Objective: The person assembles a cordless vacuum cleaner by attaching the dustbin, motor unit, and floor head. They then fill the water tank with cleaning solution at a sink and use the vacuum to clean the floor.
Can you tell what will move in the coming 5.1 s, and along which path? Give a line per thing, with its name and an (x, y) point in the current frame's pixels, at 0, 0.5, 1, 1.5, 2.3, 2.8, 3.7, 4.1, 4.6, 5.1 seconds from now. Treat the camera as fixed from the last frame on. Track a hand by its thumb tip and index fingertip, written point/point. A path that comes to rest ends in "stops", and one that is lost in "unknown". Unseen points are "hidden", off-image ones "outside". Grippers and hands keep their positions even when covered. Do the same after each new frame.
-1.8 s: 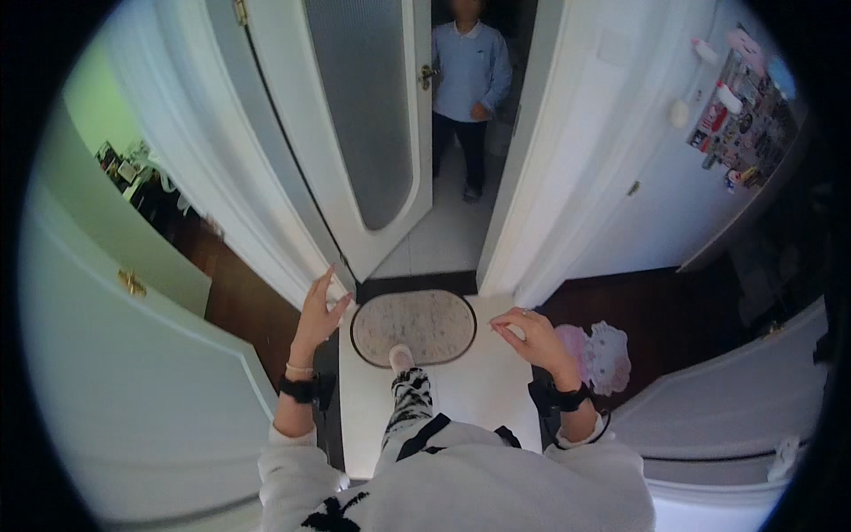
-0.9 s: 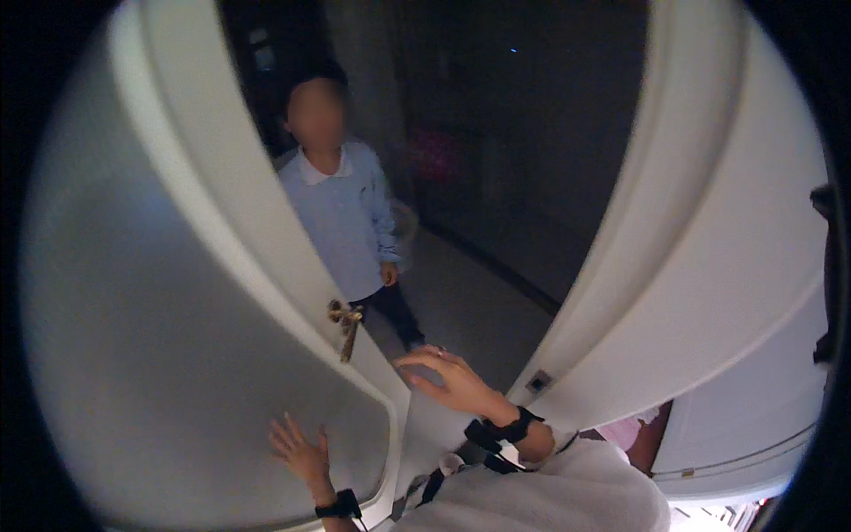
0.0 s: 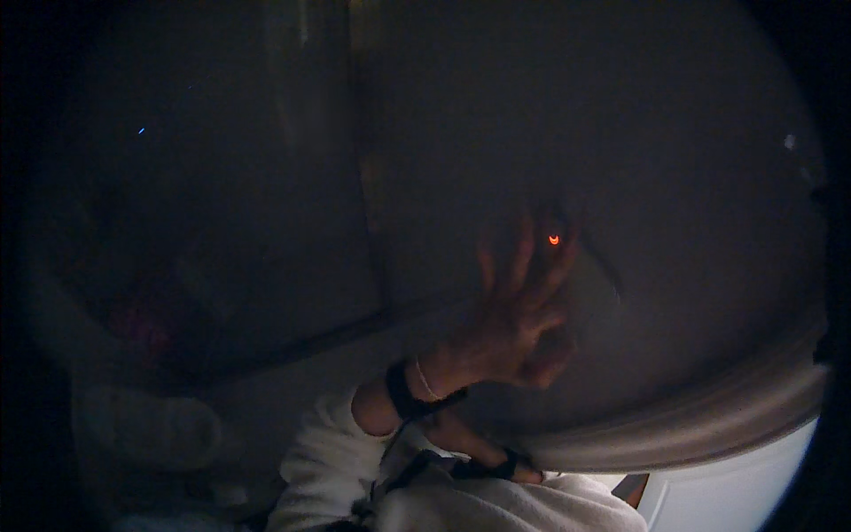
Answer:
gray pleated square filter: hidden hidden (89, 440) (89, 440) (89, 440) (89, 440) (89, 440) (89, 440) (85, 426) (87, 420)
left hand: (570, 351)/(580, 303) (641, 525)/(683, 490) (134, 445)/(103, 435) unknown
right hand: (413, 419)/(409, 395) (504, 473)/(500, 456) (202, 463)/(194, 458) (111, 486)/(107, 483) (94, 487)/(94, 476) unknown

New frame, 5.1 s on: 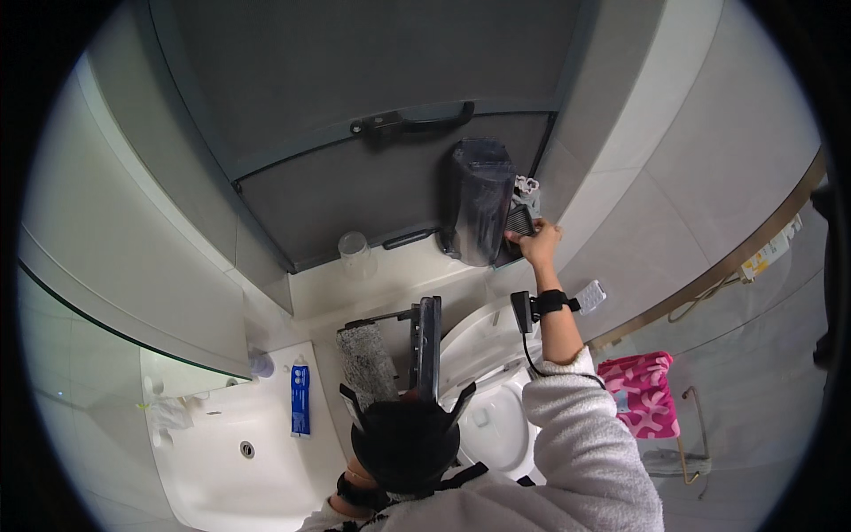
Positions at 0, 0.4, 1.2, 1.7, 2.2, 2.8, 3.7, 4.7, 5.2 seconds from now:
gray fuzzy roller brush: (371, 370) (366, 368) (349, 491) outside outside hidden hidden hidden hidden
long dark translucent brush cover: (425, 359) (420, 355) (392, 469) outside outside hidden hidden hidden hidden
black pronged tank lid: (404, 443) (404, 441) (421, 527) outside outside hidden hidden hidden hidden
dark transparent water tank: (480, 201) (474, 195) (474, 209) (562, 422) outside outside hidden hidden hidden
gray pleated square filter: (520, 221) (495, 194) (479, 207) (603, 429) (599, 528) outside hidden outside outside
left hand: (435, 431)/(432, 413) (443, 427)/(439, 403) (437, 486)/(435, 462) outside outside outside outside unknown
right hand: (506, 233)/(538, 225) (497, 188)/(509, 168) (480, 216)/(484, 186) (615, 429)/(614, 400) (608, 527)/(602, 521) outside unknown

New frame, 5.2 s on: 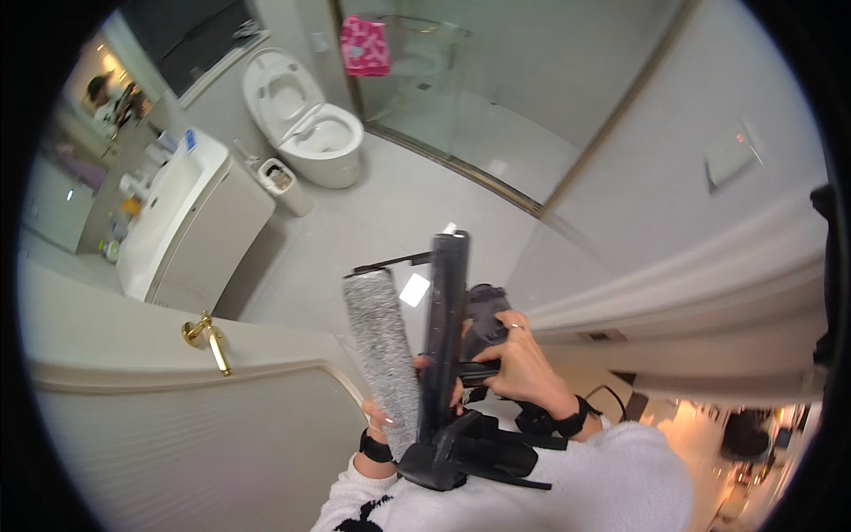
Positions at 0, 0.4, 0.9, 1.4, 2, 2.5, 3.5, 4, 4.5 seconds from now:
gray fuzzy roller brush: (384, 356) (569, 332) (772, 368) (780, 420) hidden hidden hidden hidden hidden
long dark translucent brush cover: (443, 335) (818, 284) hidden hidden hidden hidden hidden hidden hidden
black pronged tank lid: (463, 452) (570, 436) (707, 457) (746, 447) (774, 457) hidden hidden hidden hidden
dark transparent water tank: (484, 319) (499, 309) (618, 368) (661, 461) (694, 505) (727, 517) hidden hidden hidden
gray pleated square filter: (479, 371) (578, 367) (701, 418) (731, 464) (754, 488) hidden hidden hidden hidden
left hand: (395, 406)/(441, 342) (538, 416)/(578, 340) (752, 392)/(750, 389) (770, 412)/(769, 433) (790, 447)/(781, 467) unknown
right hand: (489, 373)/(479, 353) (592, 364)/(579, 351) (701, 422)/(704, 410) (729, 470)/(734, 462) (753, 489)/(755, 489) unknown

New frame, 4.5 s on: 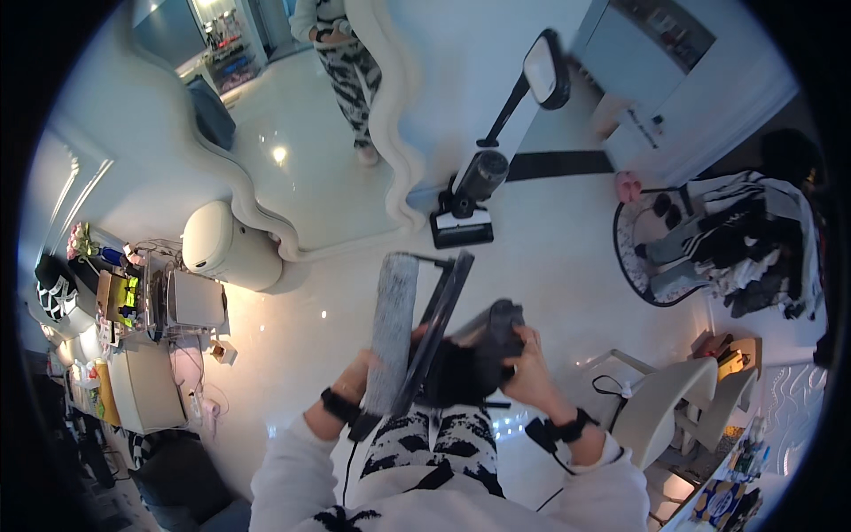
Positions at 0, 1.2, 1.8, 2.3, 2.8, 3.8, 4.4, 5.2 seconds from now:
gray fuzzy roller brush: (392, 335) (376, 275) (371, 282) (339, 286) (334, 286) (320, 282) stops
long dark translucent brush cover: (436, 326) (386, 274) (380, 280) (334, 279) stops
black pronged tank lid: (459, 375) (400, 303) (398, 306) (383, 307) (383, 307) (368, 330) (384, 318) (381, 326)
dark transparent water tank: (492, 332) (404, 261) (369, 271) stops
gray pleated square filter: (507, 351) (411, 281) (466, 247) (419, 283) (411, 281) (389, 301) (391, 300) (380, 312)
left hand: (390, 346)/(432, 328) (373, 291)/(382, 282) (368, 301)/(368, 295) (342, 303)/(338, 299) (338, 297)/(323, 294) (355, 317)/(358, 311) (365, 313)/(373, 313) (366, 298)/(376, 305)
right hand: (496, 377)/(492, 366) (414, 282)/(409, 277) (462, 241)/(465, 248) (418, 281)/(426, 280) (403, 294)/(405, 286) (391, 313)/(389, 285) (383, 311)/(387, 288) (390, 322)/(375, 303)

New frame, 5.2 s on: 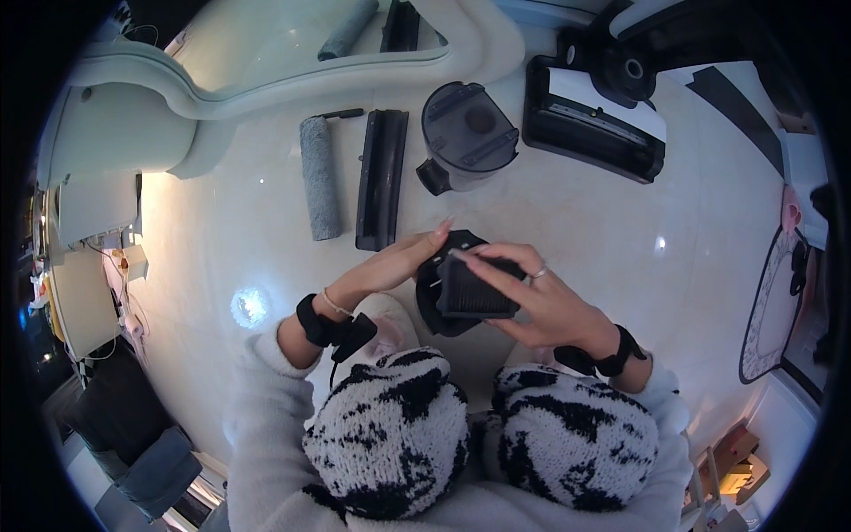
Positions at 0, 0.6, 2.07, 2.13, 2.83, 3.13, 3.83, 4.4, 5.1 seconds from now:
black pronged tank lid: (449, 283) (460, 279) (350, 221) (354, 221) (397, 222) (394, 214) (375, 263) (381, 266) (330, 215)
dark transparent water tank: (469, 132) (469, 132) (513, 168) (512, 171) (509, 192) (506, 187) (480, 220) (471, 217) (446, 176)
gray pleated square filter: (479, 286) (460, 287) (297, 233) (302, 233) (352, 226) (353, 215) hidden hidden hidden
left hand: (443, 221)/(459, 235) (443, 222)/(467, 239) (267, 234)/(289, 211) (266, 233)/(288, 211) (318, 217)/(342, 190) (323, 202)/(347, 182) (316, 325)/(362, 318) (335, 270)/(378, 257) (349, 247)/(293, 150)
right hand: (495, 319)/(474, 260) (474, 307)/(494, 227) (592, 159)/(570, 144) (590, 173)/(562, 157) (575, 176)/(539, 163) (575, 177)/(539, 165) (525, 164)/(501, 175) (511, 164)/(487, 173) (556, 167)/(524, 151)

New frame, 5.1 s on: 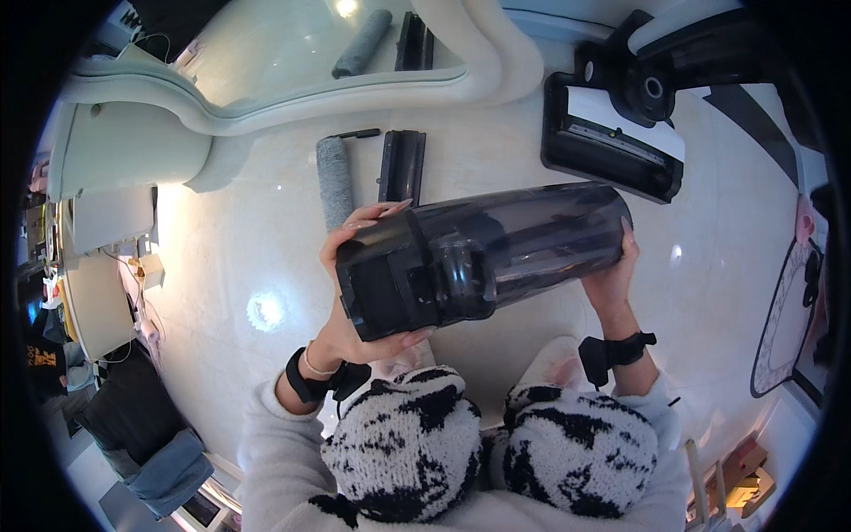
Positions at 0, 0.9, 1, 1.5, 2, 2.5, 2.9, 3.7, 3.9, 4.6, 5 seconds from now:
black pronged tank lid: (390, 277) (383, 295) (382, 298) (375, 271) (349, 272) (346, 268) (338, 271) (299, 201) (300, 200) (289, 192) (263, 187)
dark transparent water tank: (525, 243) (537, 247) (537, 249) (529, 248) (488, 259) (495, 257) (493, 230) (453, 217) (459, 220) (443, 223) (384, 219)
left hand: (424, 331)/(356, 217) (416, 363)/(370, 266) (414, 369)/(368, 271) (353, 220)/(399, 212) (331, 230)/(386, 210) (339, 244)/(388, 211) (313, 226)/(360, 179) (355, 257)/(263, 189) (350, 243)/(261, 185) (331, 240)/(259, 180) (317, 235)/(215, 179)
right hand: (626, 227)/(594, 206) (653, 239)/(625, 211) (654, 238)/(628, 209) (651, 245)/(623, 218) (622, 235)/(591, 203) (631, 254)/(601, 210) (622, 226)/(609, 180) (566, 260)/(579, 219) (555, 288)/(584, 238) (539, 322)/(537, 292) (479, 301)/(497, 206)

